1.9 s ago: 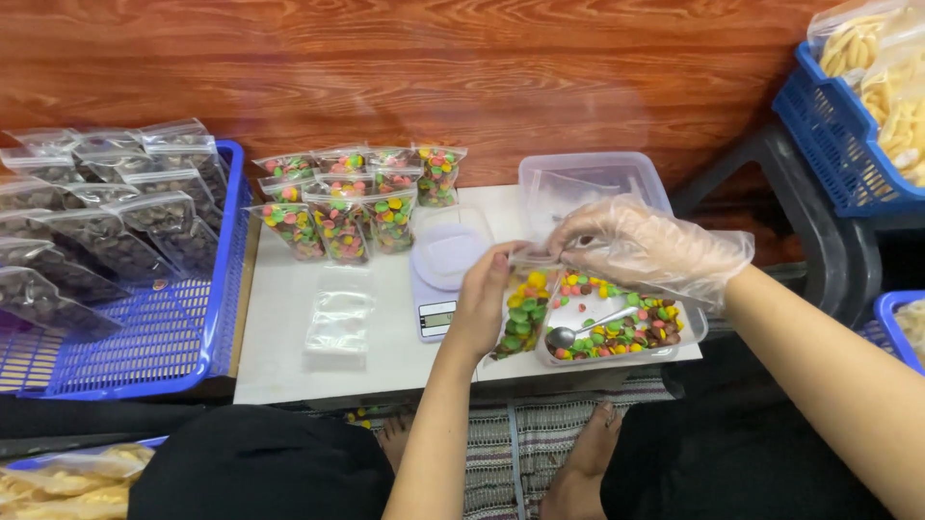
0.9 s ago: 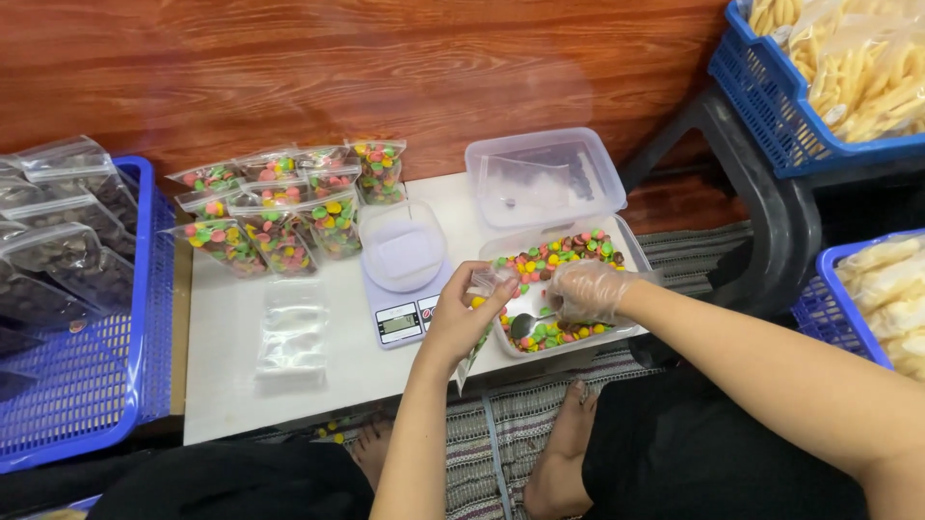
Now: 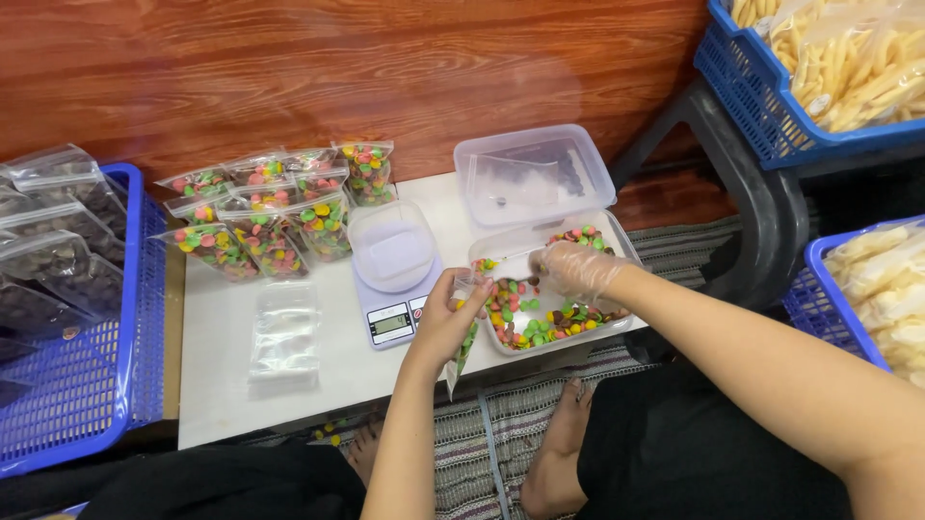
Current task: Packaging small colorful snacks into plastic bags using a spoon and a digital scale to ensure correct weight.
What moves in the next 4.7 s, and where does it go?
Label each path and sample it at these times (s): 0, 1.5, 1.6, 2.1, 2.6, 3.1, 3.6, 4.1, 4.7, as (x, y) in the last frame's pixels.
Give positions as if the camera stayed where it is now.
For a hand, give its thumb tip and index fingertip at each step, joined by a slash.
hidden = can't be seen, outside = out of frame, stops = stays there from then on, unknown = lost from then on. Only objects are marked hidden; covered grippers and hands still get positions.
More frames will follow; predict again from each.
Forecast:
clear zip bag of colorful snacks: (464, 326) (505, 296) (505, 297) (498, 296) (491, 300) (475, 296) (482, 298) (483, 303) (495, 300)
metal spoon: (536, 279) (544, 265) (536, 260) (518, 252) (518, 267) (543, 214) (527, 273) (549, 281) (543, 261)
left hand: (494, 281)/(481, 276) (550, 307)/(507, 259) (554, 302)/(506, 257) (544, 296)/(501, 251) (542, 305)/(508, 261) (518, 287)/(480, 255) (519, 297)/(489, 275) (520, 303)/(485, 275) (535, 310)/(494, 264)
right hand: (547, 285)/(542, 288) (569, 248)/(554, 253) (549, 258)/(549, 252) (537, 237)/(547, 244) (532, 250)/(544, 255) (573, 204)/(569, 199) (546, 274)/(534, 266) (563, 278)/(557, 280) (565, 241)/(554, 245)

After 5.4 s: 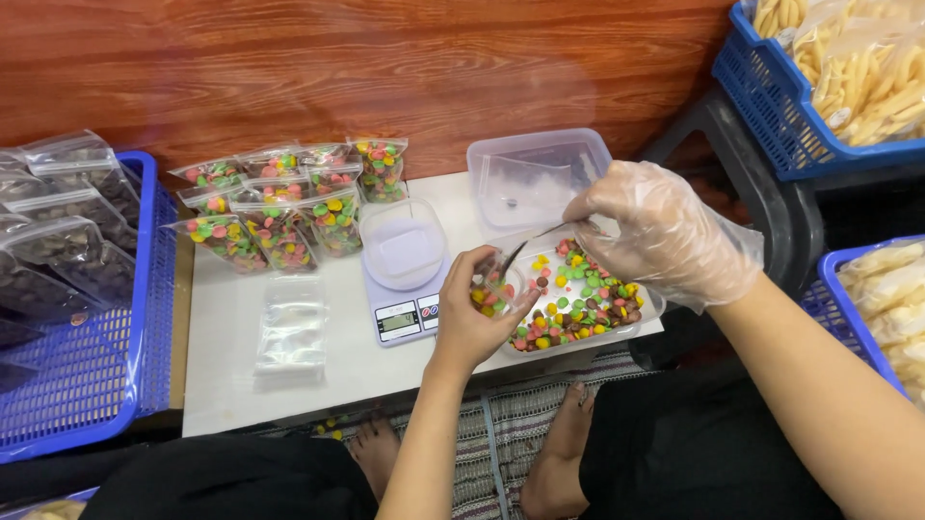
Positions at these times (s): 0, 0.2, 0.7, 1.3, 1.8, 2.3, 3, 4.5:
clear zip bag of colorful snacks: (490, 296) (490, 300) (493, 297) (473, 310) (505, 349) (521, 318) (510, 307) (478, 329)
metal spoon: (529, 240) (532, 264) (519, 267) (563, 285) hidden hidden hidden (537, 296)
left hand: (539, 295)/(500, 253) (546, 299)/(513, 261) (543, 296)/(511, 259) (452, 257)/(460, 226) (504, 274)/(519, 286) (563, 336)/(541, 298) (546, 312)/(519, 276) (506, 292)/(489, 294)
right hand: (575, 219)/(562, 221) (558, 250)/(558, 253) (538, 260)/(541, 264) (589, 282)/(575, 275) (522, 302)/(521, 298) (550, 282)/(516, 294) (558, 278)/(518, 280) (555, 302)/(562, 298)

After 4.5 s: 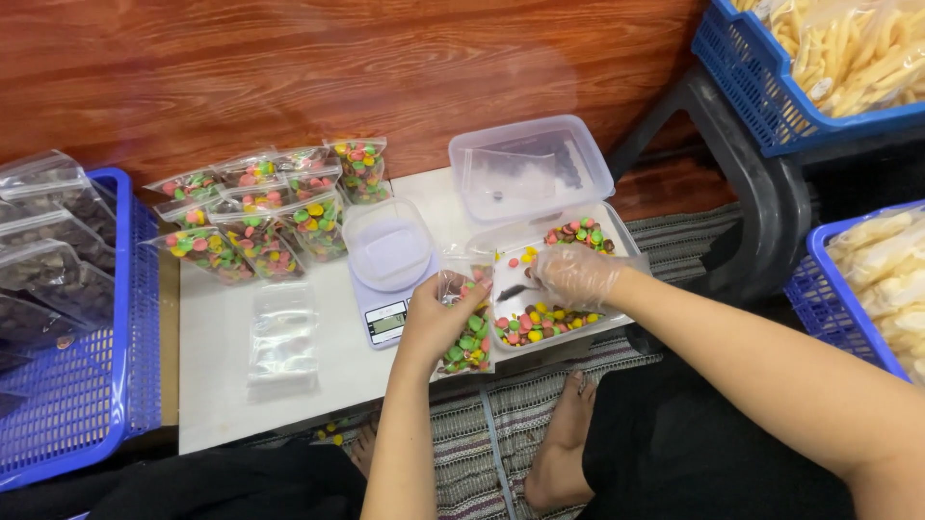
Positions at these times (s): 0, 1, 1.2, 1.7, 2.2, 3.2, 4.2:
clear zip bag of colorful snacks: (465, 325) (467, 316) (467, 307) (483, 291) (485, 292) (476, 298) (490, 301)
metal spoon: (526, 287) hidden hidden (573, 230) (565, 244) (581, 240) (577, 233)
left hand: (491, 286)/(475, 289) (491, 289)/(476, 283) (499, 288)/(480, 280) (527, 305)/(496, 263) (536, 315)/(498, 256) (525, 314)/(481, 267) (527, 311)/(490, 261)
right hand: (545, 293)/(552, 288) (541, 304)/(537, 298) (538, 298)/(543, 298) (587, 230)/(587, 236) (585, 240)/(585, 239) (599, 234)/(595, 233) (585, 235)/(596, 244)

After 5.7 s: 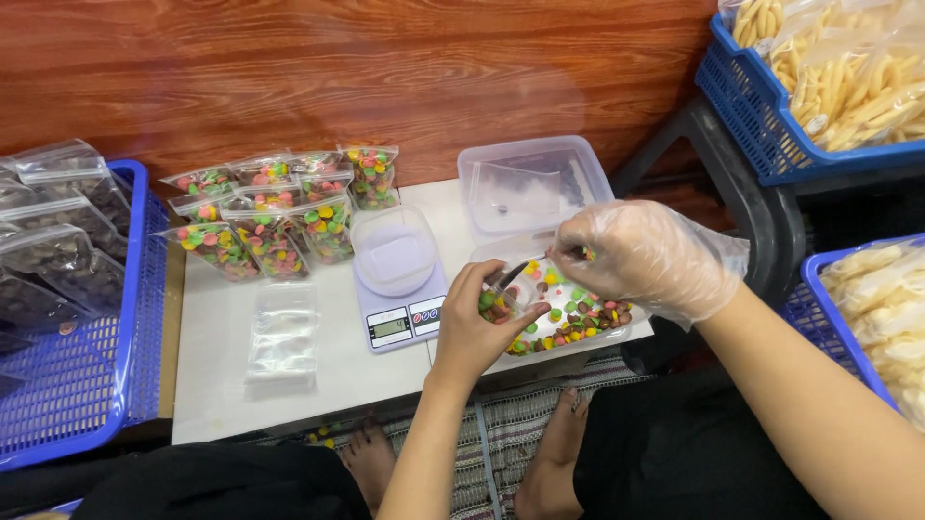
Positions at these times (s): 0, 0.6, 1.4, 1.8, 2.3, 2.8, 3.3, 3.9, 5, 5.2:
clear zip bag of colorful snacks: (497, 302) (480, 337) (482, 318) (494, 304) (499, 301) (489, 300) (503, 302) (491, 320) (493, 306) (498, 304)
metal spoon: (528, 263) (554, 320) stops
left hand: (544, 308)/(507, 269) (499, 303)/(492, 263) (477, 266)/(482, 308) (491, 273)/(505, 298) (525, 313)/(505, 283) (521, 311)/(500, 276) (536, 320)/(514, 287) (516, 301)/(513, 301) (495, 271)/(496, 284) (529, 300)/(504, 276)
right hand: (565, 256)/(569, 258) (541, 253)/(517, 229) (522, 286)/(500, 282) (521, 311)/(500, 315) (537, 282)/(522, 263) (538, 301)/(515, 302) (535, 287)/(518, 285) (513, 320)/(499, 321) (515, 287)/(499, 286) (527, 279)/(524, 278)

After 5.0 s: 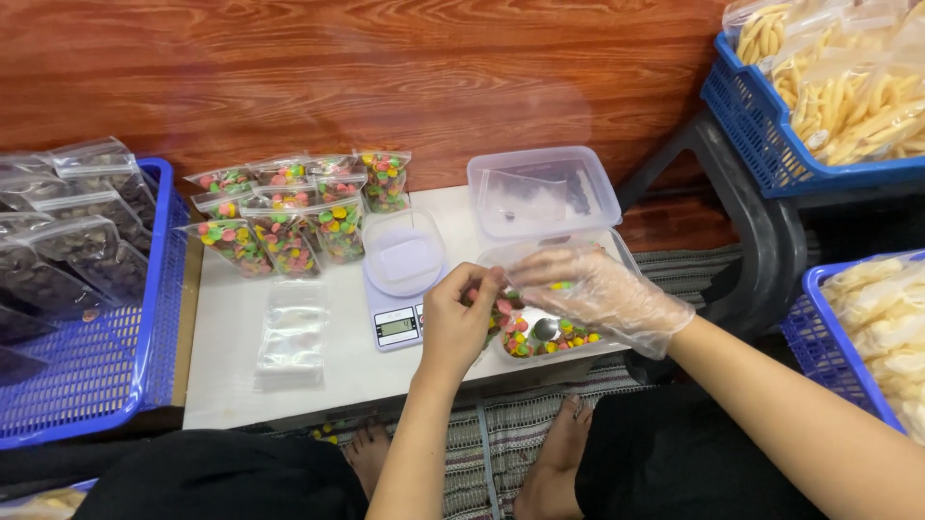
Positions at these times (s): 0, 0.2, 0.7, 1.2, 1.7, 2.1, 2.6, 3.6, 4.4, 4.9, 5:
clear zip bag of colorful snacks: (497, 308) (502, 306) (512, 303) (507, 303) (505, 303) (500, 297) (497, 303) (478, 315) (493, 318) (490, 311) (491, 308)
metal spoon: (554, 325) (554, 325) (554, 325) (554, 325) (554, 325) (554, 325) (554, 325) (562, 282) (560, 287) (547, 307) (552, 298)
left hand: (499, 274)/(501, 287) (532, 303)/(508, 279) (543, 330)/(518, 287) (535, 329)/(515, 292) (532, 324)/(514, 282) (523, 326)/(510, 282) (512, 325)/(493, 303) (495, 290)/(495, 262) (535, 334)/(497, 296) (533, 328)/(491, 279) (534, 332)/(493, 279)
right hand: (518, 290)/(503, 288) (530, 282)/(528, 281) (527, 268)/(519, 274) (525, 277)/(520, 299) (542, 276)/(530, 279) (540, 273)/(532, 276) (531, 287)/(520, 285) (578, 282)/(577, 278) (576, 294)/(577, 288) (559, 301)/(552, 298) (568, 293)/(559, 291)

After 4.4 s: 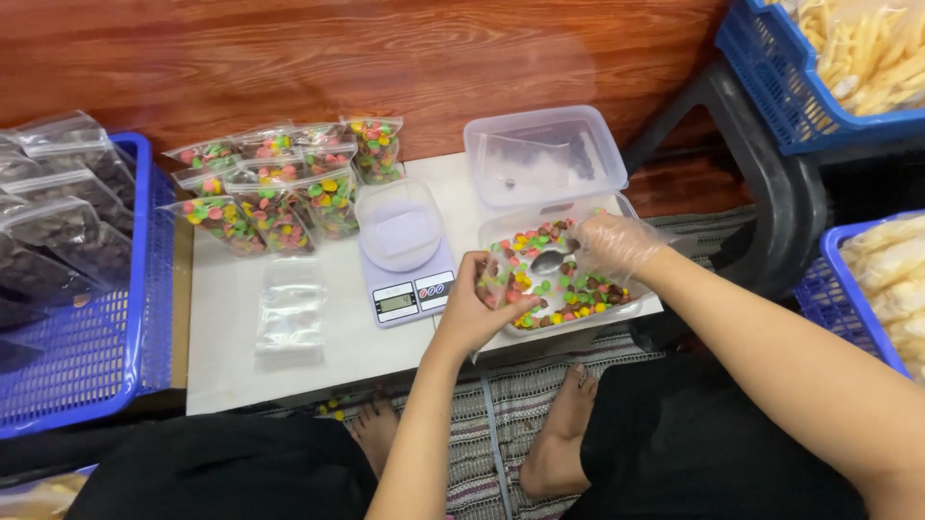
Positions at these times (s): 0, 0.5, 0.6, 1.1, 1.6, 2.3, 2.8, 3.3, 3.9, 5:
clear zip bag of colorful snacks: (494, 290) (491, 284) (492, 280) (505, 277) (495, 279) (488, 284) (489, 324) (486, 319) (498, 317) (471, 201)
metal spoon: (564, 256) (552, 277) (556, 268) (550, 253) (541, 237) (558, 297) stops
left hand: (538, 305)/(498, 267) (536, 299)/(490, 249) (537, 304)/(493, 250) (551, 297)/(504, 244) (543, 290)/(491, 242) (501, 267)/(511, 241) (502, 256)/(525, 291) (506, 254)/(529, 279) (513, 256)/(532, 272) (378, 234)/(363, 223)
right hand: (580, 263)/(581, 257) (563, 271)/(555, 267) (571, 262)/(562, 260) (567, 247)/(565, 251) (553, 231)/(564, 236) (540, 222)/(523, 206) (507, 291)/(500, 308) (521, 282)/(504, 278) (527, 266)/(517, 265) (525, 173)/(519, 170)

